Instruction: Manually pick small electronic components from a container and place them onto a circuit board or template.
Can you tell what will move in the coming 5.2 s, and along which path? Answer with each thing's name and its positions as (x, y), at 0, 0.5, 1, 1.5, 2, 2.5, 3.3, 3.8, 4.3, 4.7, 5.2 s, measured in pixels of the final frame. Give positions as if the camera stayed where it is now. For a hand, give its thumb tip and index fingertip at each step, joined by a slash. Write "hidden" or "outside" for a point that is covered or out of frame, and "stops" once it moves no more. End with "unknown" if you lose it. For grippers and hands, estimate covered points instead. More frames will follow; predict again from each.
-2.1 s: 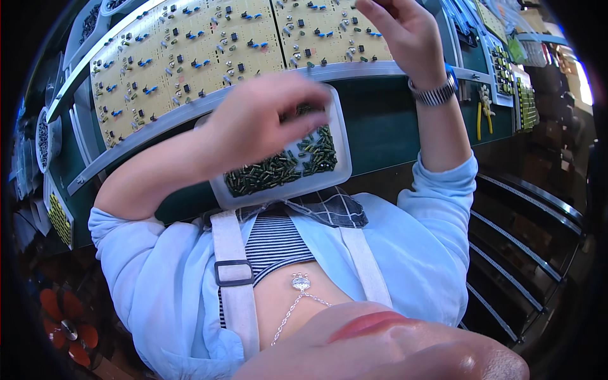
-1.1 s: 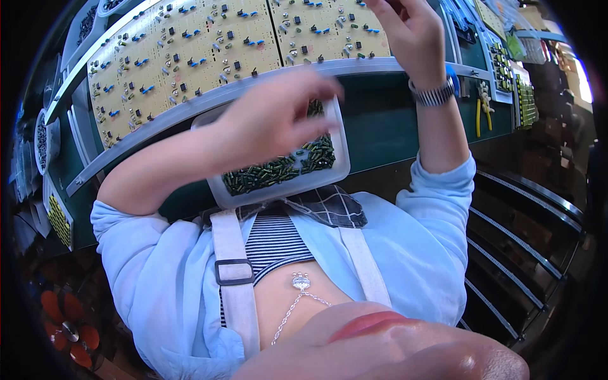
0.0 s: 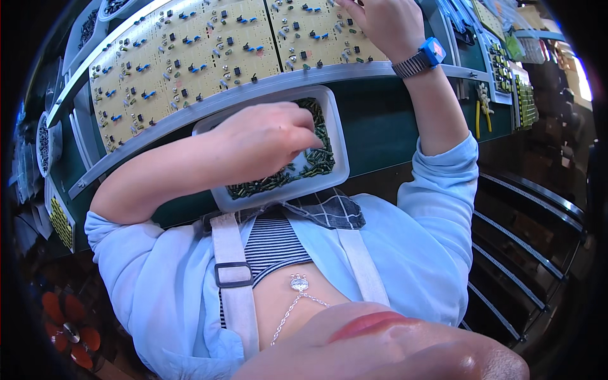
white rectangular tray of green capacitors: (274, 147) (274, 147) (274, 147) (274, 147) (274, 147) (259, 151) outside outside outside stops
left hand: (298, 149)/(316, 144) outside outside outside (294, 69)/(289, 61) (234, 175)/(233, 167) (180, 195)/(173, 193) (193, 203)/(187, 198) (198, 212)/(191, 204) (198, 213)/(190, 203) (197, 207)/(188, 198)
right hand: (346, 4)/(354, 1) (297, 165)/(296, 157) (288, 176)/(290, 168) (280, 180)/(281, 168) (383, 54)/(386, 35) (351, 114)/(362, 111) unknown

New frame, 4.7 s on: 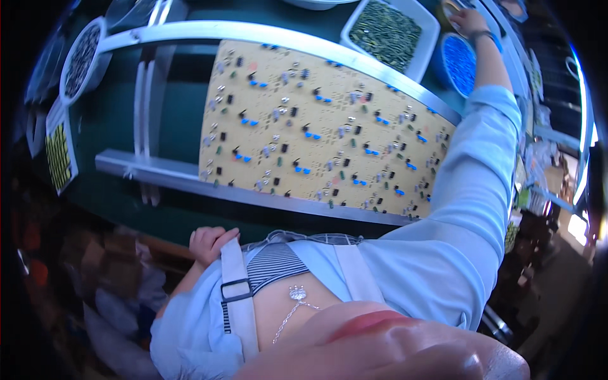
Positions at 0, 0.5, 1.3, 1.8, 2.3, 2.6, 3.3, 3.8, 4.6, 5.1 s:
left hand: (235, 237)/(235, 230) (238, 234)/(238, 228) (182, 180)/(251, 167) (187, 203)/(230, 193) (181, 180)/(239, 170) (190, 181)/(247, 163) (191, 182)/(248, 164) (211, 195)/(255, 194) (255, 224)/(257, 224) (261, 231)/(262, 230)
right hand: (451, 15)/(455, 13) (449, 10)/(454, 13) (253, 225)/(228, 226) (255, 243)/(235, 238) (232, 165)/(222, 156) (234, 65)/(242, 56) (235, 77)/(241, 67) (436, 182)/(440, 167) (479, 82)/(474, 80) (421, 34)/(418, 26)

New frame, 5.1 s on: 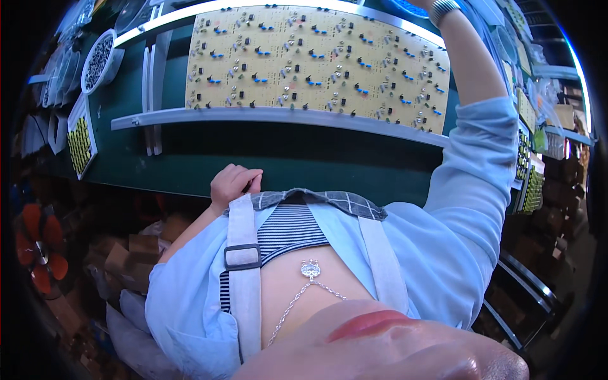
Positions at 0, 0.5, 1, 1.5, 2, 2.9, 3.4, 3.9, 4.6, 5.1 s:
round white bowl of black capacitors: hidden hidden hidden hidden (247, 162) (229, 176) stops
small black capacitor: hidden hidden hidden hidden hidden (232, 159) (243, 77) (241, 73) (223, 86) (223, 86)
left hand: (260, 175)/(260, 172) (269, 177)/(267, 172) (276, 176)/(274, 170) (229, 167)/(233, 160) (206, 157)/(220, 156) (211, 152)/(209, 134) (252, 186)/(256, 181) (256, 192)/(260, 186) (205, 136)/(208, 117) (189, 77)/(191, 75)
right hand: outside outside outside outside (305, 155)/(310, 133) (255, 161)/(242, 145) (258, 70)/(258, 66) (253, 65)/(257, 60) (249, 88)/(241, 73) (268, 181)/(250, 167)

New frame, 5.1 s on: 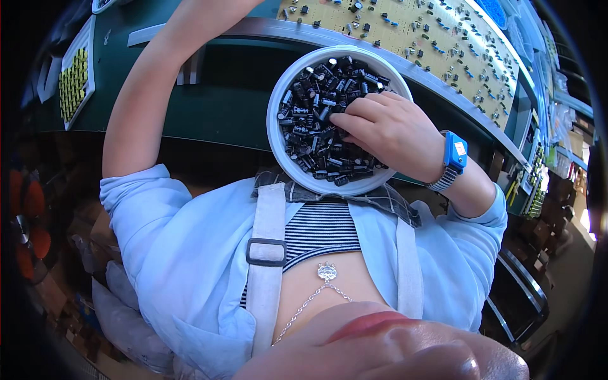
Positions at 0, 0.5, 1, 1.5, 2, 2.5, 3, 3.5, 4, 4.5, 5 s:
left hand: outside outside (337, 145)/(341, 142) (343, 152)/(351, 147) (349, 116)/(365, 105) outside outside outside outside outside (328, 145)/(349, 135)
right hand: (354, 140)/(338, 119) (361, 125)/(346, 105) outside outside outside (365, 117)/(349, 97) (352, 141)/(343, 131) (351, 134)/(346, 117) (341, 134)/(335, 115) (345, 123)/(335, 103) outside

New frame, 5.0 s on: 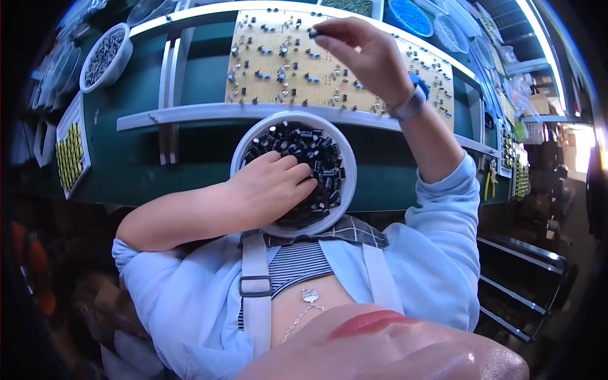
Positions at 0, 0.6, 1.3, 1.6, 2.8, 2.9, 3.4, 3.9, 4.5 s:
small black capacitor: (313, 32) (292, 27) (289, 30) (289, 30) hidden hidden hidden hidden hidden
left hand: (292, 198)/(307, 185) (291, 197)/(293, 193) (291, 193)/(310, 179) (285, 172)/(295, 163) (229, 28)/(227, 27) (228, 27)/(225, 27) (244, 26)/(243, 24) (295, 203)/(298, 196) (296, 203)/(303, 196)
right hand: (322, 47)/(315, 29) (295, 24)/(298, 24) (298, 32)/(293, 27) (296, 28)/(291, 27) (311, 193)/(297, 184) (310, 192)/(295, 185) (306, 155)/(286, 146) (294, 6)/(297, 3) (288, 4)/(304, 5)

